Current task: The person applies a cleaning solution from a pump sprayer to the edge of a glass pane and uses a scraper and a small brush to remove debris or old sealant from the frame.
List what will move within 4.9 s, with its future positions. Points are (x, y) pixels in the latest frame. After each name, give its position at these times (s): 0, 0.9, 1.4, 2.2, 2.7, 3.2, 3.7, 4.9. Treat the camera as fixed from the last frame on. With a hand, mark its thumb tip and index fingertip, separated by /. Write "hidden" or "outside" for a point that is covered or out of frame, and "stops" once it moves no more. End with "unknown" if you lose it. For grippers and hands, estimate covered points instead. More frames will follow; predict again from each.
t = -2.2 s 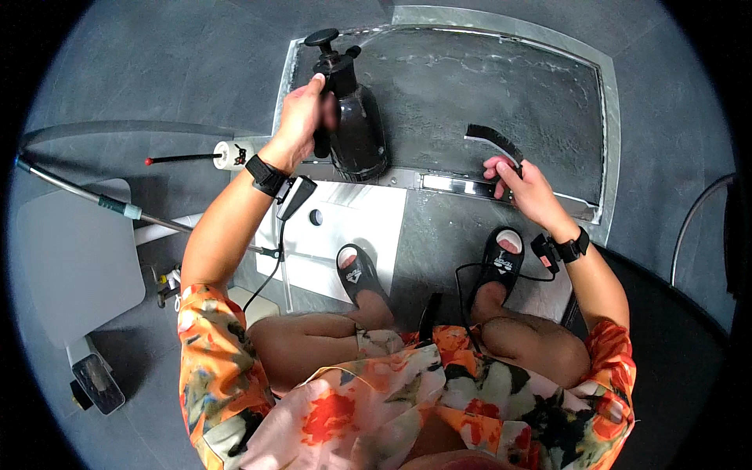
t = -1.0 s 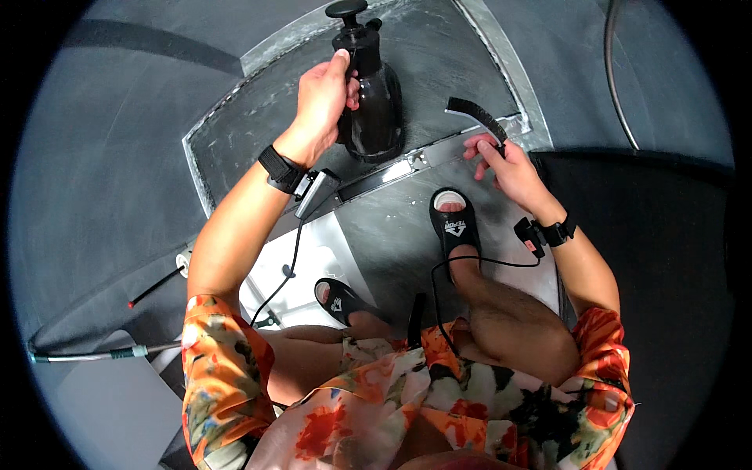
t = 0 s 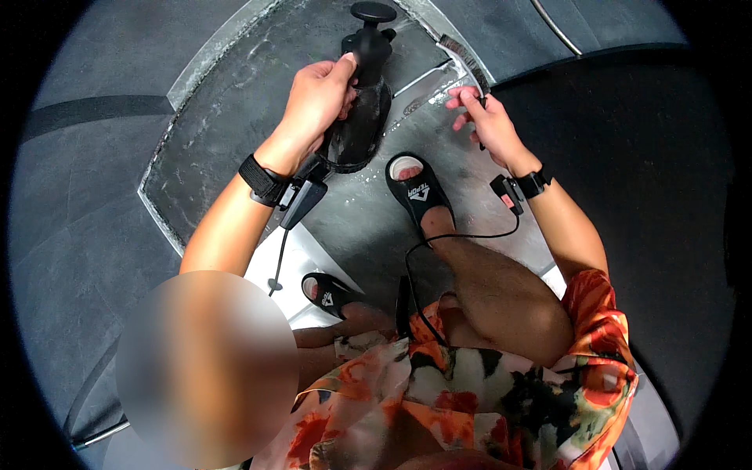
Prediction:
black pump sprayer bottle: (362, 106) (357, 186) (327, 235) (307, 283) (282, 307) (263, 314) (252, 317) (256, 301)
narrow black crevice brush: (475, 70) (480, 67) (464, 65) (415, 98) (331, 134) (265, 191) (260, 184) (357, 143)
left hand: (355, 55)/(357, 84) (368, 149)/(358, 177) (331, 210)/(323, 227) (304, 273)/(301, 278) (270, 294)/(277, 302) (242, 302)/(255, 309) (224, 307)/(238, 311) (224, 300)/(242, 301)
right hand: (464, 92)/(450, 95) (470, 88)/(459, 88) (456, 87)/(446, 87) (402, 120)/(396, 115) (341, 158)/(341, 148) (280, 210)/(285, 198) (274, 203)/(280, 197) (360, 169)/(358, 167)

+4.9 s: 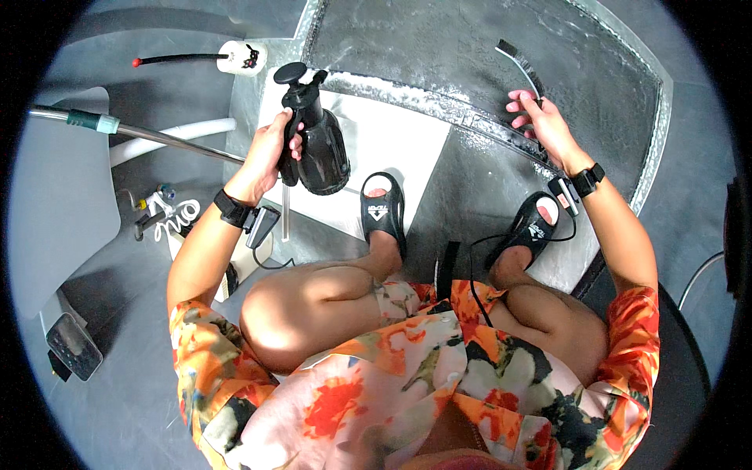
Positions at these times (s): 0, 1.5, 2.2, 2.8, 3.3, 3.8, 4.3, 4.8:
black pump sprayer bottle: (316, 139) (485, 28) (513, 8) outside outside (513, 7) outside outside
narrow black crevice brush: (531, 78) (591, 72) (609, 7) hidden hidden outside outside outside
left hand: (288, 108)/(301, 127) (486, 4)/(469, 20) (516, 20)/(507, 8) (518, 23)/(509, 18) (514, 22)/(503, 5) (520, 27)/(512, 17) (521, 23)/(515, 14) (511, 27)/(499, 10)
right hand: (521, 93)/(510, 98) (577, 84)/(560, 83) (593, 11)/(576, 10) unknown

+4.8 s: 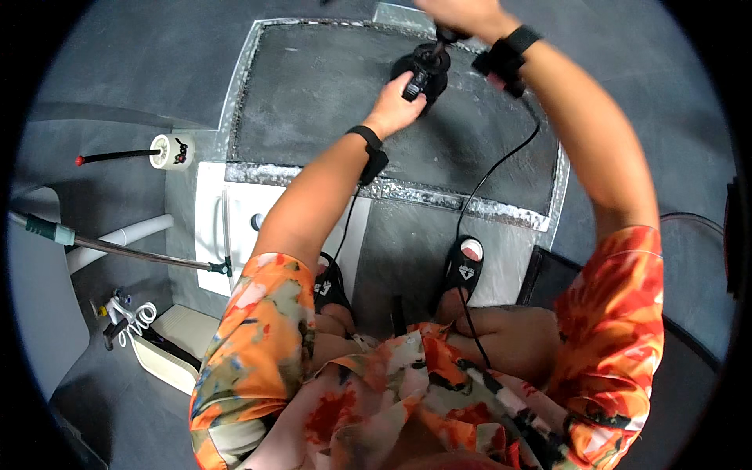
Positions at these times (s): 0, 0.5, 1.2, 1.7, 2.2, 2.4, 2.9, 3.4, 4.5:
narrow black crevice brush: (385, 6) (368, 8) (410, 8) outside outside outside outside (411, 11) outside
left hand: (430, 97)/(419, 78) (434, 97)/(427, 91) (436, 98)/(428, 81) (434, 99)/(427, 88) (435, 99)/(427, 80) (437, 101)/(429, 86) (435, 100)/(425, 77) (437, 101)/(430, 86) (435, 97)/(429, 87)
right hand: outside (422, 15)/(433, 22) (425, 14)/(435, 17) outside outside outside outside (421, 18)/(437, 19) outside

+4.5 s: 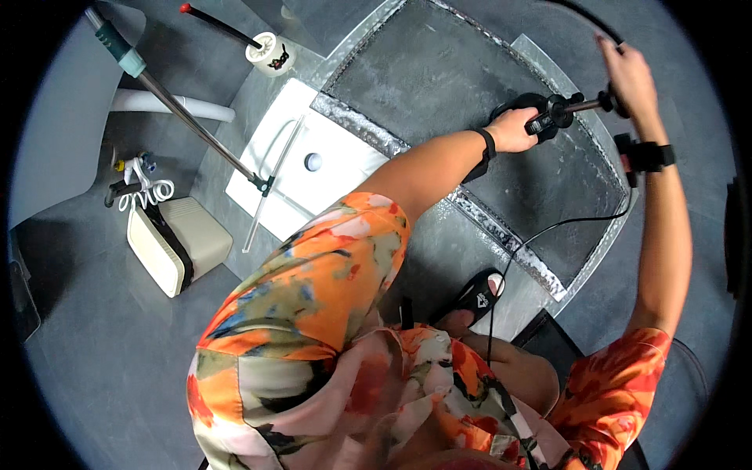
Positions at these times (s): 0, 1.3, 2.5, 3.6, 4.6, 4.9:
black pump sprayer bottle: (541, 116) (540, 124) (541, 121) (533, 176) (559, 250) (568, 233)
narrow black crevice brush: (602, 26) hidden hidden (618, 212) (571, 290) (571, 288)
left hand: (535, 136)/(533, 125) (530, 134)/(527, 125) (527, 134)/(528, 121) (558, 158)/(535, 173) (574, 239)/(556, 247) (584, 218)/(568, 229)
right hand: (595, 35)/(608, 58) (575, 62)/(575, 72) (569, 67)/(569, 72) (609, 215)/(600, 228) (560, 284)/(552, 289) (560, 282)/(551, 287)

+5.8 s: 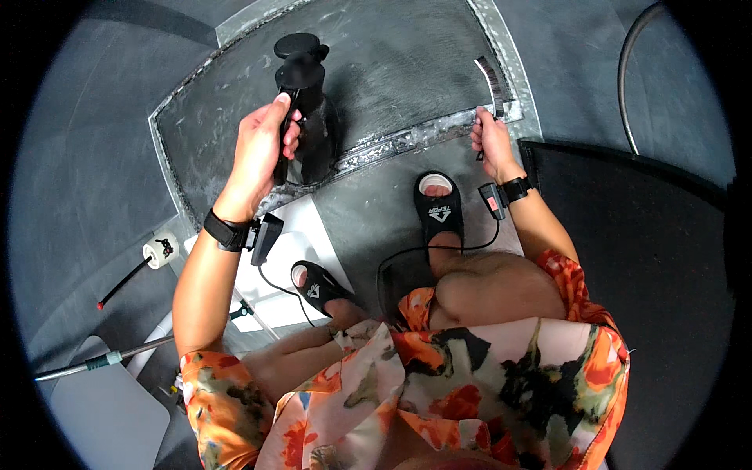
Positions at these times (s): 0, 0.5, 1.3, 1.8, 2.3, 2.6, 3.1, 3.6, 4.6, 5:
black pump sprayer bottle: (305, 120) (291, 165) (287, 217) (250, 168) (271, 215) (266, 228) (219, 184) (245, 248) (204, 225) (232, 287)
narrow black crevice brush: (493, 94) (481, 92) (476, 97) (477, 98) (475, 99) (427, 104) (312, 114) (311, 146) (301, 154) (296, 163)
left hand: (286, 95)/(299, 121) (269, 151)/(282, 175) (274, 202)/(278, 226) (220, 150)/(239, 165) (253, 190)/(261, 220) (248, 202)/(256, 232) (189, 162)/(210, 175) (226, 227)/(240, 243) (173, 209)/(189, 216) (207, 271)/(221, 281)
right hand: (478, 108)/(477, 122) (466, 109)/(467, 124) (461, 113)/(464, 128) (464, 114)/(467, 130) (462, 116)/(464, 131) (422, 122)/(428, 137) (320, 134)/(332, 123) (320, 161)/(329, 161) (309, 167)/(321, 169) (304, 175)/(316, 175)

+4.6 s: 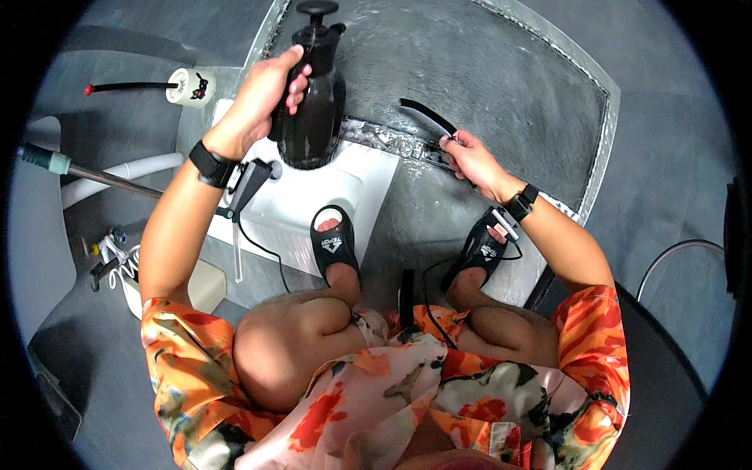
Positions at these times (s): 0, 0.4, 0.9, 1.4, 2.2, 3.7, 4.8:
black pump sprayer bottle: (314, 96) (275, 184) (271, 100) (256, 131) (232, 97) (547, 160) (199, 117)
narrow black crevice brush: (442, 123) (431, 126) (416, 122) (350, 81) (357, 82) (520, 184) (480, 139)
left hand: (301, 50)/(306, 74) (259, 145)/(267, 168) (262, 55)/(271, 77) (238, 90)/(250, 110) (210, 61)/(223, 78) (559, 147)/(533, 154) (188, 123)/(193, 127)
right hand: (440, 139)/(446, 149) (431, 141)/(439, 150) (418, 140)/(423, 149) (350, 97)/(357, 107) (357, 96)/(362, 105) (513, 187)/(515, 195) (490, 154)/(478, 152)

